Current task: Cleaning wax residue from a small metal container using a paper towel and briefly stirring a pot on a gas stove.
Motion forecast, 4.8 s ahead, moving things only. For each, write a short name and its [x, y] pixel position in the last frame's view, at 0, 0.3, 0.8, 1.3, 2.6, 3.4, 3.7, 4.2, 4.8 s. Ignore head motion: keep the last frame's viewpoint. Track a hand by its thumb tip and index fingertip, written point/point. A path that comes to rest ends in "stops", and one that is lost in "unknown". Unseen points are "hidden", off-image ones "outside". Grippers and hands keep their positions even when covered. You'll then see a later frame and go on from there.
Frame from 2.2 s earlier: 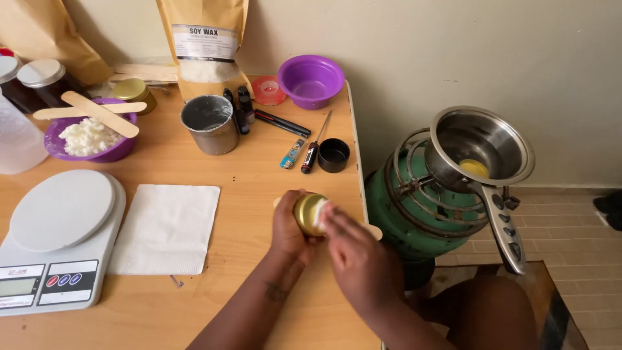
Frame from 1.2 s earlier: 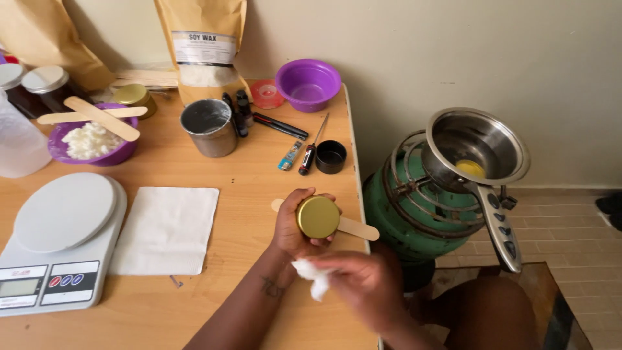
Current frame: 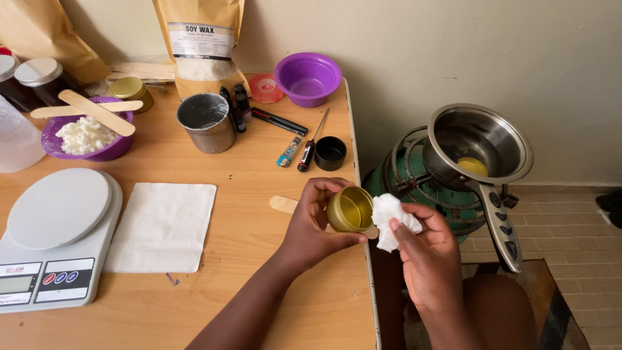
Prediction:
small open gold metal tin: [350, 209] [345, 220] [354, 240] [344, 235] [337, 222] [192, 174] [202, 181] [230, 176] [364, 209]
small crumpled white tissue: [392, 220] [369, 224] [364, 243] [367, 234] [338, 241] [294, 164] [288, 165] stops
square white paper towel: [160, 227] [160, 227] [160, 227] [160, 227] [160, 227] [160, 227] [147, 232] [302, 189] [357, 223]
left hand: [364, 241]/[338, 193] [340, 210]/[361, 202] [348, 214]/[369, 230] [340, 211]/[348, 231] [329, 201]/[341, 212] [165, 174]/[194, 135] [157, 202]/[195, 145] [212, 188]/[219, 154] [366, 291]/[362, 206]
right hand: [395, 224]/[403, 207] [376, 237]/[379, 226] [362, 245]/[358, 238] [371, 264]/[338, 245] [335, 248]/[335, 257] [267, 176]/[259, 157] [259, 189]/[254, 178] [326, 195]/[313, 189] [388, 198]/[359, 194]

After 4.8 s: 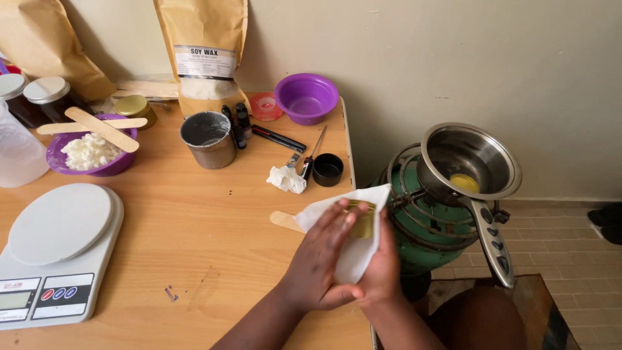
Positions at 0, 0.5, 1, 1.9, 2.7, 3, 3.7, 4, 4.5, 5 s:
small open gold metal tin: [358, 220] [359, 224] [326, 239] [337, 236] [345, 234] [343, 241] [338, 232] [332, 238] [335, 230] [336, 231]
square white paper towel: [352, 233] [352, 229] [330, 219] [337, 205] [331, 212] [332, 213] [326, 208] [319, 208] stops
left hand: [360, 298]/[356, 217] [274, 196]/[318, 190] [303, 196]/[345, 201] [326, 203]/[344, 210] [333, 211]/[341, 209] [342, 217]/[347, 203] [332, 218]/[343, 206] [333, 208]/[350, 212] [321, 202]/[335, 193] [327, 212]/[328, 214]
right hand: [381, 209]/[353, 206] [376, 203]/[354, 198] [343, 232]/[336, 216] [326, 256]/[331, 209] [331, 261]/[342, 210] [334, 259]/[344, 216] [319, 255]/[352, 195] [322, 256]/[337, 213] [324, 248]/[345, 208] [321, 259]/[338, 221]

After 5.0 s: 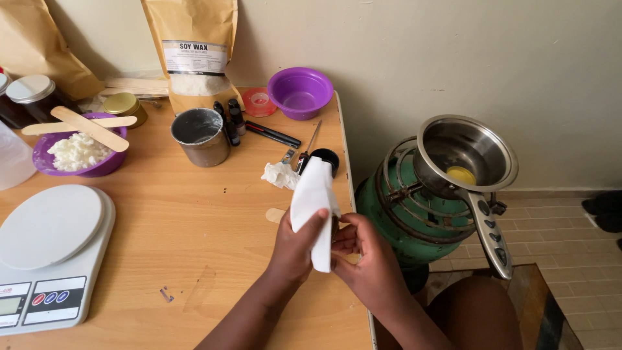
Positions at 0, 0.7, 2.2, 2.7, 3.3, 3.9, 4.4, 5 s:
square white paper towel: [313, 207] [317, 208] [330, 215] [314, 205] [324, 208] [327, 213] [345, 194] [321, 219]
left hand: [324, 211]/[326, 212] [338, 226]/[327, 206] [350, 232]/[354, 210] [325, 203]/[336, 214] [338, 212]/[349, 213] [301, 192]/[347, 200] [299, 189]/[341, 198] [301, 193]/[339, 205]
right hand: [320, 259]/[336, 220] [328, 243]/[336, 200] [341, 248]/[340, 203] [317, 266]/[327, 211] [335, 255]/[341, 212] [336, 255]/[349, 205] [377, 219]/[378, 191] [353, 268]/[344, 261]

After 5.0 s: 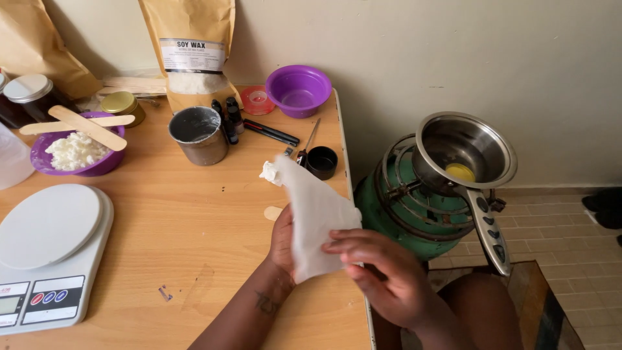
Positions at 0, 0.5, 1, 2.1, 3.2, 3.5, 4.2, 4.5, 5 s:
small open gold metal tin: [325, 233] [319, 237] hidden [323, 225] [323, 226] [317, 231] [310, 221] [304, 224] [302, 221]
square white paper towel: [318, 220] [328, 218] [319, 231] [332, 241] [331, 238] [333, 243] [321, 255] [320, 231] [320, 232]
left hand: [298, 193]/[338, 205] [300, 197]/[325, 198] [297, 193]/[321, 200] [316, 210]/[328, 213] [313, 207]/[326, 214] [306, 208]/[322, 216] [304, 205]/[314, 207] [311, 202]/[323, 208] [285, 203]/[300, 206]
right hand: [350, 270]/[341, 262] [331, 255]/[326, 225] [336, 268]/[340, 220] [323, 278]/[325, 268] [328, 270]/[328, 257] [324, 286]/[327, 277] [333, 263]/[315, 249] [346, 230]/[336, 229] [312, 263]/[307, 258]

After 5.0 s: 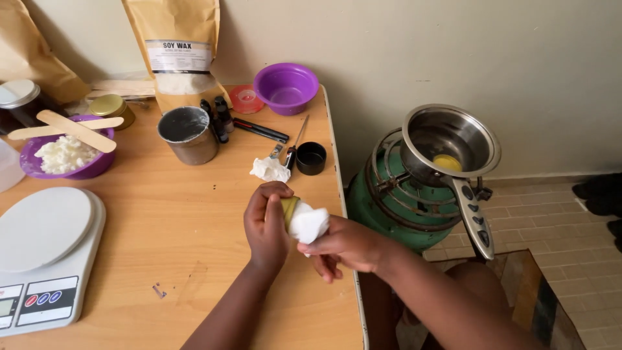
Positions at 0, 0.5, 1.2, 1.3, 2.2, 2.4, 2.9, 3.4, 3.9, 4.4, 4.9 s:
small open gold metal tin: [291, 213] [300, 210] [307, 214] [298, 209] [310, 235] [312, 239] [311, 227] [317, 238] [326, 225] [325, 234] [335, 225]
square white paper towel: [309, 224] [323, 226] [338, 216] [333, 217] [300, 214] [319, 205] [334, 221] [339, 219] [349, 224] [353, 219] [349, 264]
left hand: [274, 196]/[289, 198] [291, 181]/[316, 201] [305, 209]/[315, 192] [288, 208]/[307, 189] [272, 186]/[326, 185] [281, 191]/[318, 191] [315, 216]/[303, 209] [323, 202]/[287, 228] [328, 224]/[325, 210] [326, 209]/[296, 229] [334, 244]/[337, 207]
right hand: [302, 253]/[297, 249] [319, 235]/[304, 232] [333, 218]/[328, 220] [336, 224]/[345, 239] [314, 234]/[287, 216] [321, 216]/[326, 217] [311, 227]/[318, 232] [330, 225]/[328, 217] [328, 229]/[330, 222] [328, 227]/[337, 209] [333, 238]/[329, 238]

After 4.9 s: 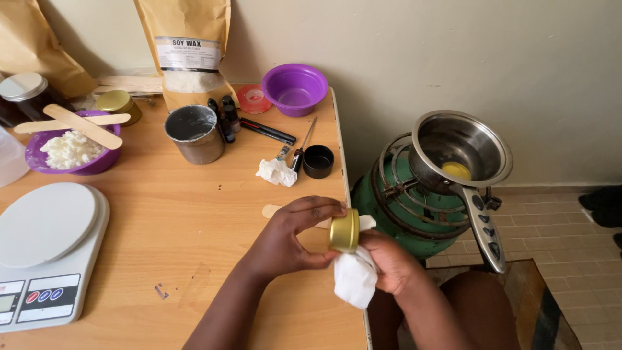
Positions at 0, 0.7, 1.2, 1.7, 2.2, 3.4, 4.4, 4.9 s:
small open gold metal tin: [344, 231] [329, 201] [338, 215] [324, 219] [333, 228] [343, 236] [340, 227] [338, 222]
square white paper towel: [356, 270] [360, 216] [350, 215] [346, 216] [347, 238] [348, 228] [360, 221] [354, 222]
left hand: [343, 251]/[347, 213] [336, 218]/[327, 191] [341, 235]/[348, 207] [341, 228]/[338, 204] [345, 243]/[346, 207] [353, 258]/[351, 233] [359, 241]/[359, 222] [339, 237]/[329, 177]
right hand: [340, 243]/[336, 243] [380, 236]/[366, 187] [352, 225]/[340, 195] [347, 245]/[330, 212] [345, 210]/[338, 200] [357, 204]/[348, 212] [379, 207]/[365, 218] [349, 213]/[349, 198]

